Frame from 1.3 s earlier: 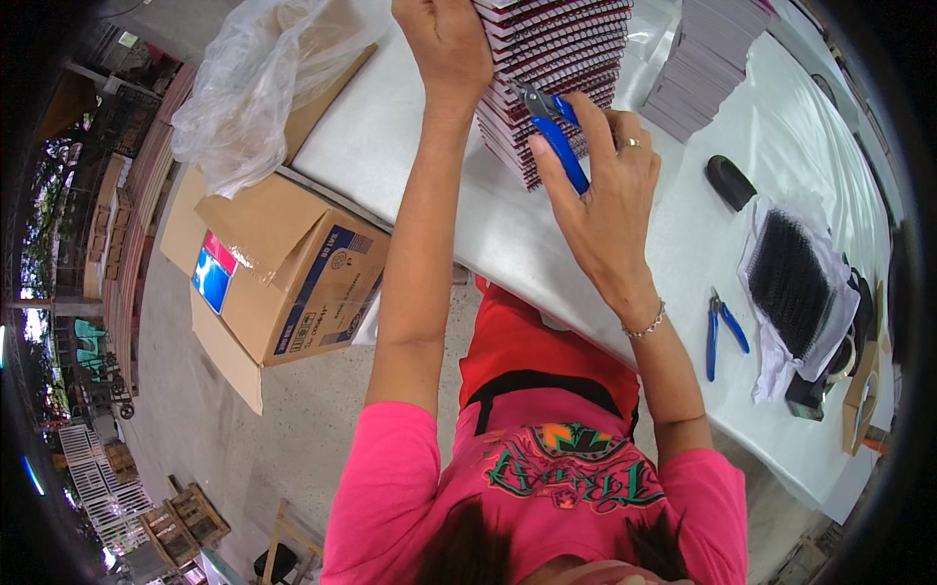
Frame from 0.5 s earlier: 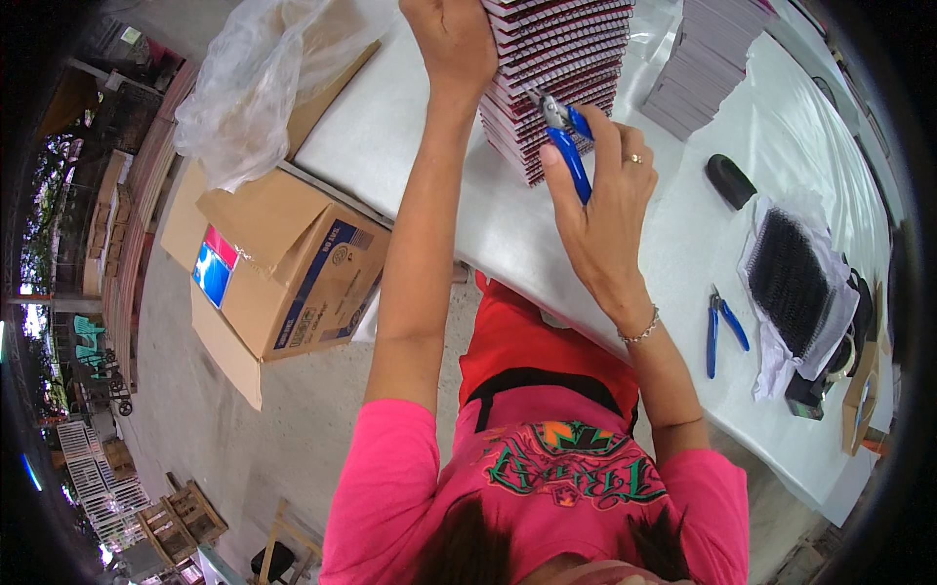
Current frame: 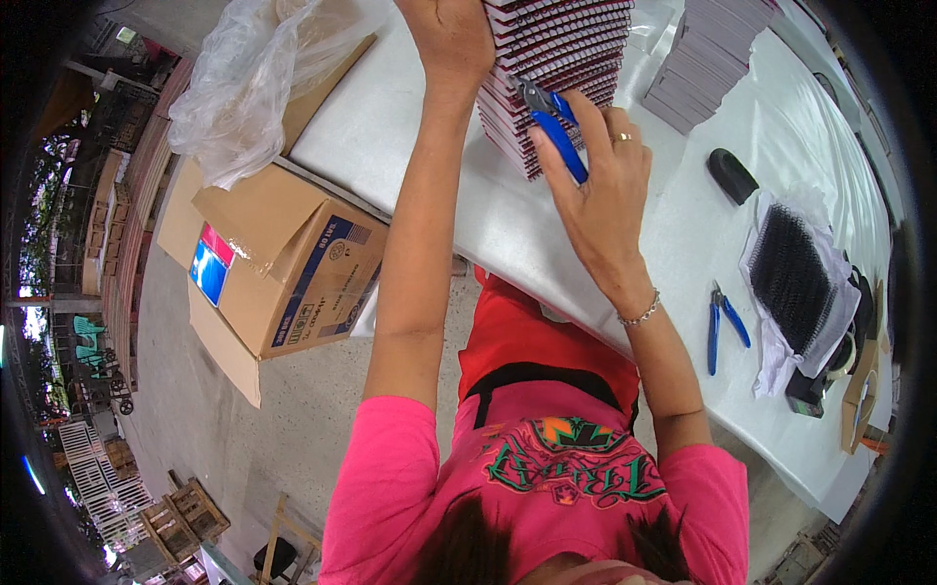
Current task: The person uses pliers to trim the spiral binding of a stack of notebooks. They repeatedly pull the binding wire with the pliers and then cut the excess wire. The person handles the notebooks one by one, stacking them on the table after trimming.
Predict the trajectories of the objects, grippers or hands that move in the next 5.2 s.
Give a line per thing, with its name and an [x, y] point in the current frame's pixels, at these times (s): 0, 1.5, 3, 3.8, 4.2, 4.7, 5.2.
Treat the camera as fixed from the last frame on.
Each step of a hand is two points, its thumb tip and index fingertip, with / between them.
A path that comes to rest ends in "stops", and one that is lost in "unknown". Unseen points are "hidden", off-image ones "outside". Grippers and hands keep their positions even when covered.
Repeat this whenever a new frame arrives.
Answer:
blue-handled cutting pliers: [553, 121] [555, 137] [566, 146] [567, 153] [560, 155] stops
right hand: [529, 141]/[562, 102] [536, 150]/[560, 114] [545, 165]/[571, 125] [550, 165]/[562, 139] [542, 170]/[565, 131] [547, 174]/[571, 141] [540, 170]/[547, 162]

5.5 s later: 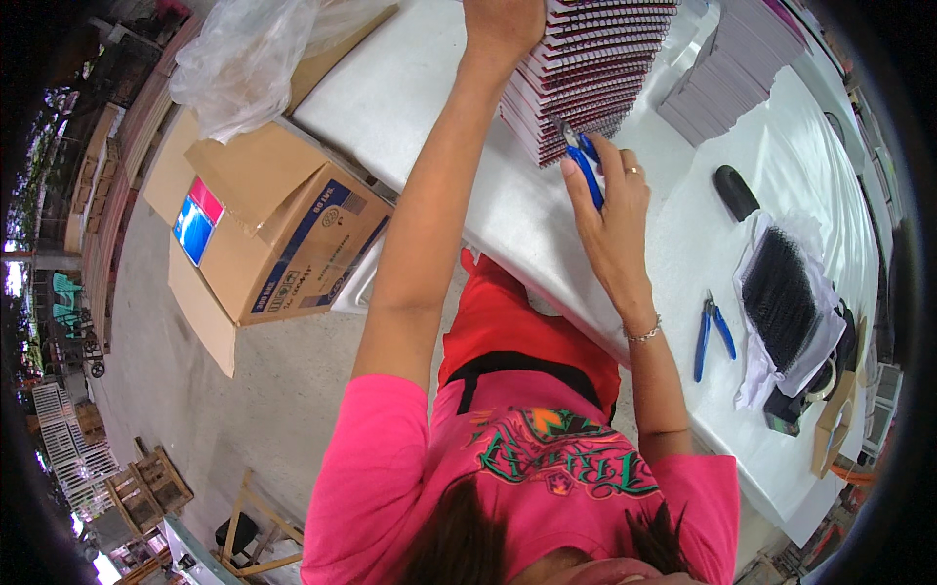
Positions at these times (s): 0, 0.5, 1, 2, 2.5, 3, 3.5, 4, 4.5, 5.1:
right hand: [564, 167]/[581, 142] [556, 169]/[585, 135] [573, 157]/[562, 165] [570, 166]/[569, 166] [561, 177]/[584, 143] [562, 178]/[587, 145] [562, 180]/[587, 146] [563, 179]/[587, 146] [560, 176]/[576, 155] [574, 184]/[592, 153]

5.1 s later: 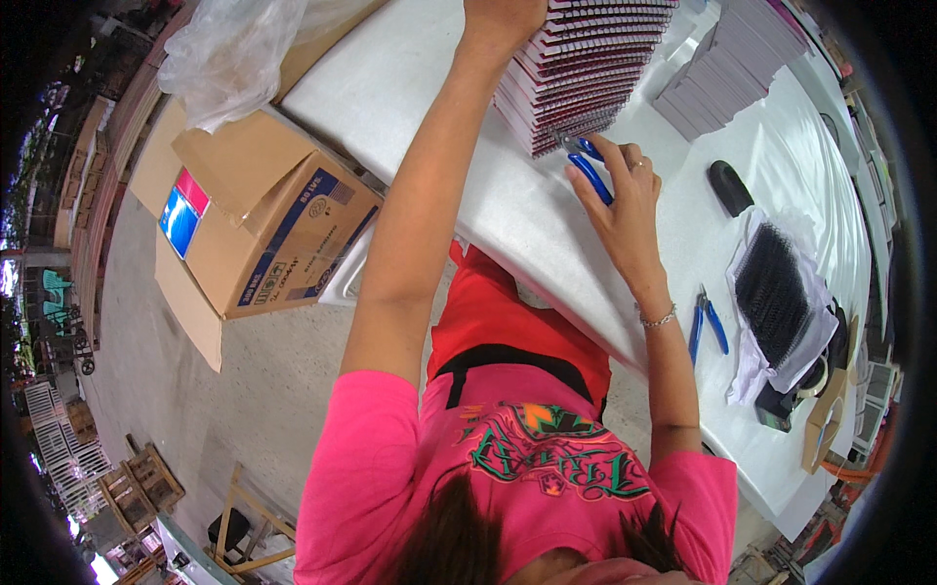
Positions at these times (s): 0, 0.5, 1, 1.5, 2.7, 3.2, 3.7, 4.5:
blue-handled cutting pliers: [584, 158] [574, 157] [574, 153] [576, 160] [575, 166] stops
right hand: [567, 174]/[585, 143] [560, 173]/[578, 139] [568, 160]/[567, 164] [562, 176]/[580, 141] [559, 179]/[578, 145] [561, 170]/[563, 179] [562, 185]/[580, 153] [553, 176]/[566, 169]

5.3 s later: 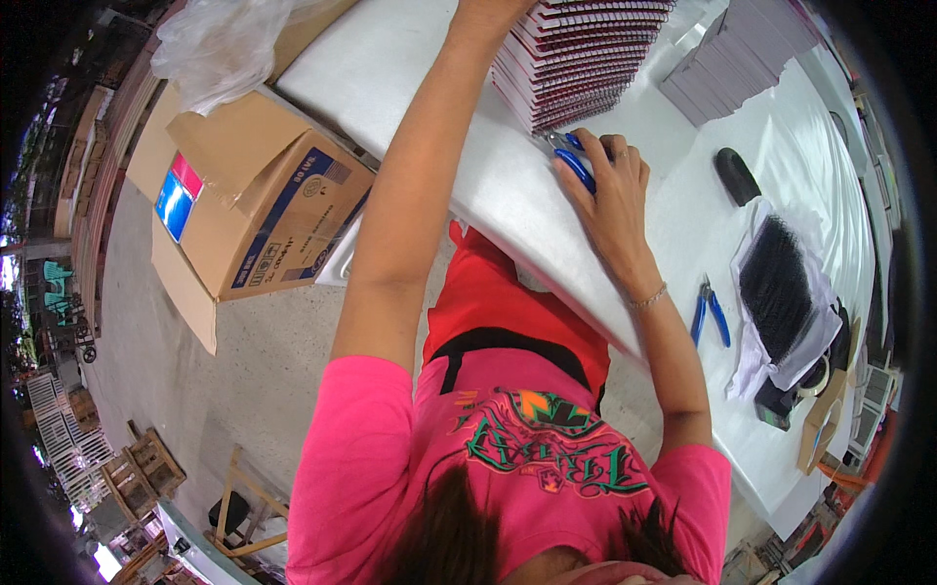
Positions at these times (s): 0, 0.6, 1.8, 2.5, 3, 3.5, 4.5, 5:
blue-handled cutting pliers: [567, 152] [570, 152] [567, 157] [566, 155] [564, 158] [572, 158] [590, 163] [678, 171]
right hand: [557, 166]/[576, 133] [559, 164]/[577, 133] [559, 171]/[578, 139] [556, 170]/[577, 140] [553, 168]/[573, 145] [564, 170]/[585, 149] [548, 146]/[571, 163] [657, 124]/[669, 115]

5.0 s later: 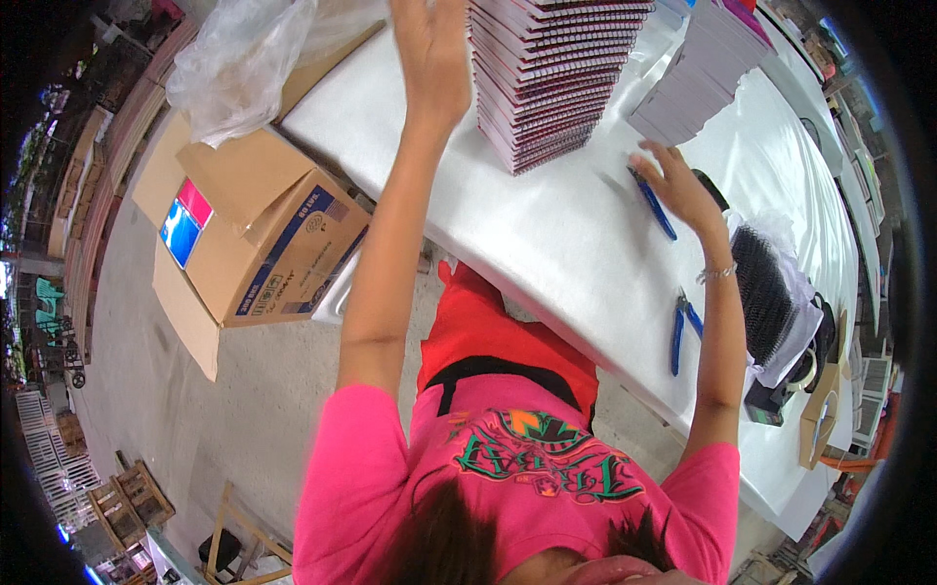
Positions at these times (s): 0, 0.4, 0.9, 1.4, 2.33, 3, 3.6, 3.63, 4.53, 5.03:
stack of red spiral notebooks: [550, 73] [547, 47] [543, 37] [549, 39] [573, 44] [528, 38] [529, 45] [529, 44] [549, 42] [572, 39]
left hand: outside [524, 187]/[478, 140] [526, 178]/[476, 145] [504, 167]/[468, 131] [492, 94]/[479, 73] [456, 70]/[462, 68] [469, 136]/[467, 107] [468, 136]/[466, 107] outside outside
right hand: [629, 155]/[640, 147] [583, 61]/[566, 64] [552, 76]/[545, 67] [569, 83]/[556, 101] [573, 163]/[568, 153] [535, 165]/[529, 149] [563, 130]/[559, 102] [563, 129]/[559, 102] [680, 50]/[677, 32] outside

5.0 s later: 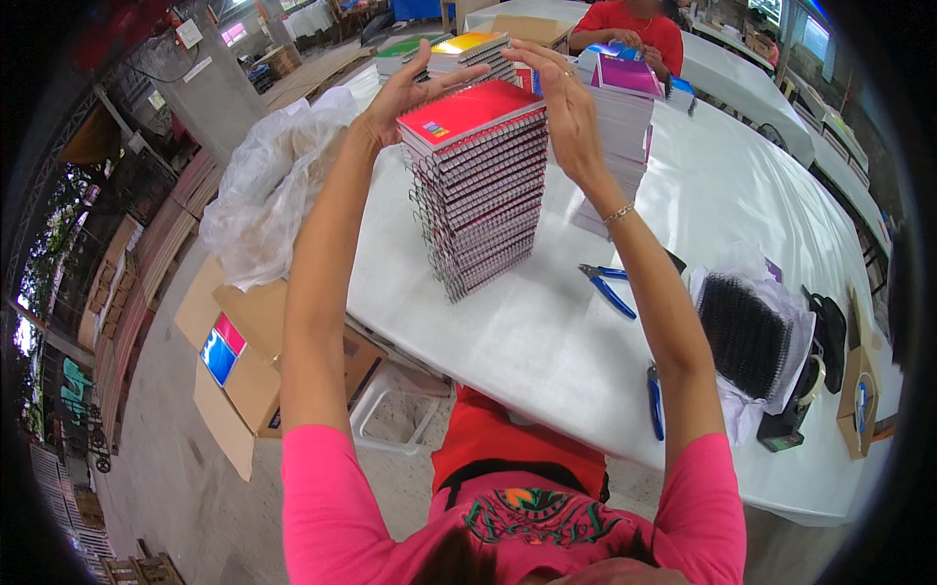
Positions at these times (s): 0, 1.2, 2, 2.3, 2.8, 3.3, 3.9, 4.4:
blue-handled cutting pliers: [603, 282] [603, 282] [603, 282] [603, 282] [603, 282] [603, 282] [602, 274] [618, 220]
left hand: [424, 37]/[488, 71] [424, 119]/[463, 125] [391, 92]/[453, 98] [385, 82]/[463, 81] [412, 126]/[459, 132] [422, 135]/[460, 136] [341, 154]/[391, 141] [371, 176]/[374, 151]
right hand: [548, 66]/[509, 52] [449, 178]/[435, 125] [453, 188]/[451, 131] [452, 187]/[453, 130] unknown

